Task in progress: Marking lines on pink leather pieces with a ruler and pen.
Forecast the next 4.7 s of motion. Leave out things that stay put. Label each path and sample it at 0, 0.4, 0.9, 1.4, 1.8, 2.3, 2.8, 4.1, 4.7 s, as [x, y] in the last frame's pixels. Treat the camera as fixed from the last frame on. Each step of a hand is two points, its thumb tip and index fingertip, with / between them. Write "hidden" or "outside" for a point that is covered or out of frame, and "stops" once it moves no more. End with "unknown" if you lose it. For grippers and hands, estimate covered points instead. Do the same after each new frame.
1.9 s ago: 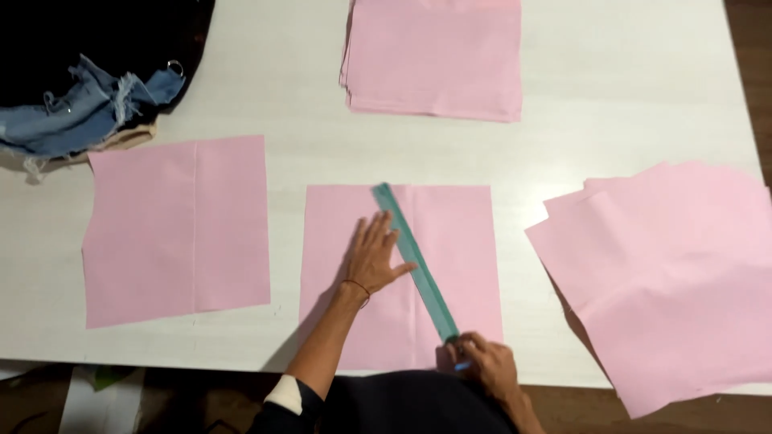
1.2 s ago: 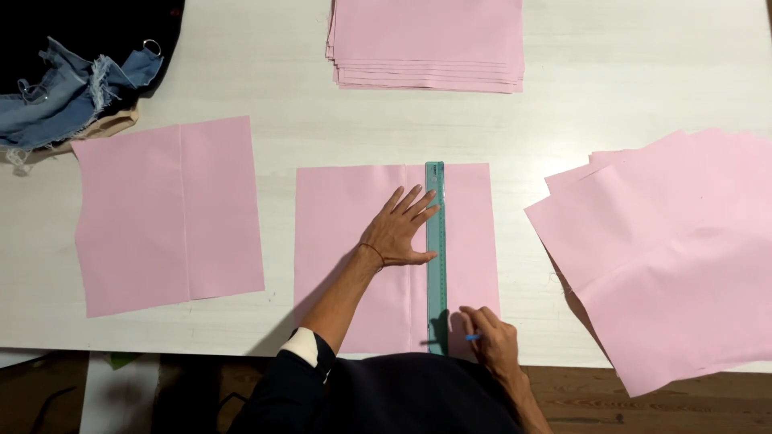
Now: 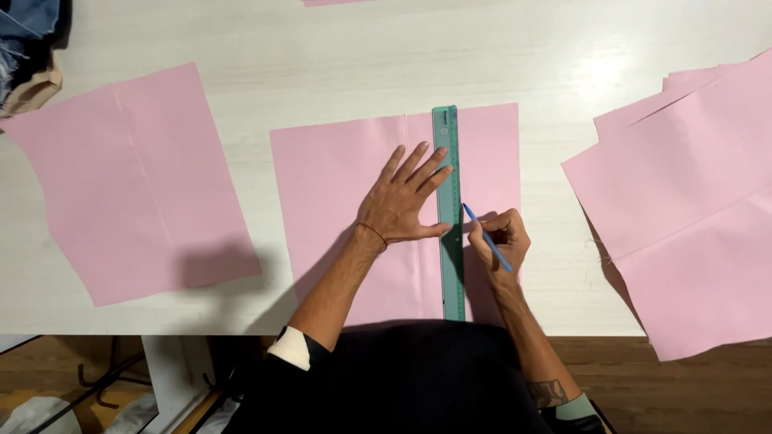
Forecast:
green plastic ruler: [450, 217] [450, 215] [449, 215] [450, 219] [412, 222] [326, 237] [324, 231] [327, 234] [331, 242]
blue pen: [487, 237] [486, 236] [483, 234] [481, 236] [493, 235] [501, 227] [479, 222] [366, 238] [455, 236]
left hand: [451, 231]/[449, 166] [453, 230]/[449, 165] [453, 230]/[449, 164] [453, 230]/[449, 166] [412, 232]/[403, 166] [327, 240]/[317, 183] [327, 239]/[317, 180] [330, 243]/[319, 182] [326, 254]/[302, 201]
right hand: [475, 221]/[489, 229] [474, 221]/[487, 230] [473, 219]/[485, 228] [472, 220]/[485, 232] [484, 219]/[493, 229] [493, 210]/[501, 219] [470, 205]/[478, 216] [354, 225]/[368, 233] [448, 218]/[451, 217]

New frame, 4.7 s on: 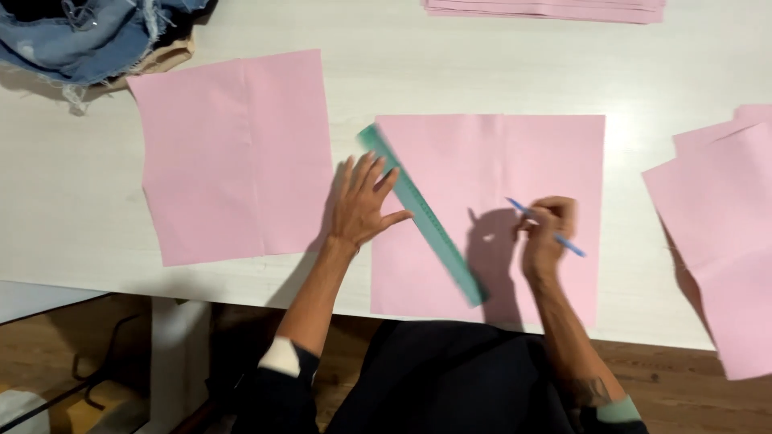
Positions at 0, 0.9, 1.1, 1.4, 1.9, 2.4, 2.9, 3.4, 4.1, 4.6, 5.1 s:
green plastic ruler: [423, 216] [480, 221] [481, 219] [482, 218] [479, 217] [479, 219] [473, 223] [477, 223] [471, 212] [465, 208] [472, 211]
blue pen: [545, 227] [582, 266] [583, 266] [584, 264] [581, 262] [583, 261] [577, 263] [504, 191] [394, 182] [434, 179] [598, 196]
left hand: [418, 226]/[401, 174] [450, 266]/[432, 227] [451, 266]/[432, 225] [452, 266]/[432, 224] [460, 270]/[445, 225] [478, 263]/[451, 222] [494, 230]/[431, 228] [496, 223]/[435, 220] [479, 219]/[452, 203] [485, 209]/[438, 211] [488, 211]/[439, 218]
right hand: [541, 209]/[545, 207] [567, 254]/[569, 234] [565, 254]/[569, 234] [566, 252]/[569, 233] [564, 251]/[567, 231] [566, 247]/[567, 231] [554, 247]/[561, 241] [489, 190]/[488, 185] [387, 193]/[391, 184] [431, 190]/[434, 184] [586, 208]/[589, 205]

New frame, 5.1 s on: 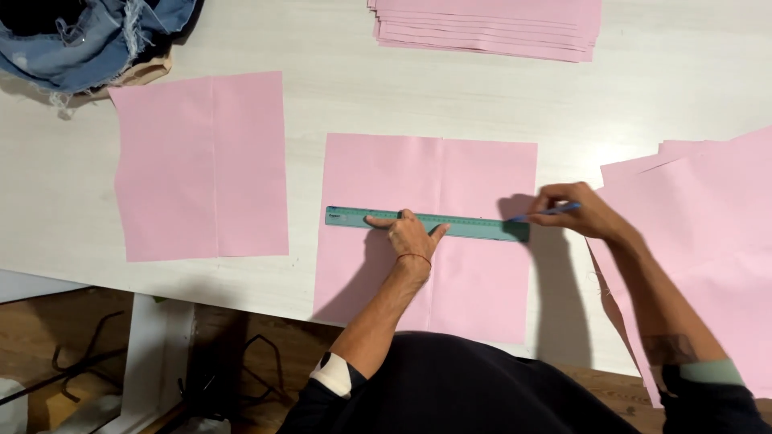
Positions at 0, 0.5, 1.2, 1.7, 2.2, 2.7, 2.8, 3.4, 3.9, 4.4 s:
green plastic ruler: [427, 224] [423, 258] [424, 269] [428, 264] [427, 264] [427, 263] [428, 263] [408, 264] [356, 221] [423, 223]
blue pen: [544, 212] [603, 227] [432, 248] [410, 241] [418, 242] [433, 238] [449, 239] [517, 256] [502, 234] outside
pink leather piece: [426, 236] [426, 236] [426, 236] [426, 236] [426, 236] [426, 236] [426, 236] [426, 236] [416, 247] outside
left hand: [443, 224]/[395, 230] [429, 263]/[382, 253] [401, 313]/[396, 265] [397, 310]/[395, 270] [397, 308]/[395, 267] [397, 307]/[398, 263] [397, 307]/[399, 262] [363, 273]/[371, 261] [346, 250]/[329, 236] [415, 245]/[398, 226]
right hand: [532, 223]/[536, 220] [583, 221]/[582, 219] [423, 237]/[430, 238] [401, 229]/[411, 234] [407, 228]/[417, 235] [427, 221]/[436, 234] [441, 223]/[448, 232] [500, 253]/[520, 251] [494, 239]/[510, 234] [767, 341]/[765, 350]

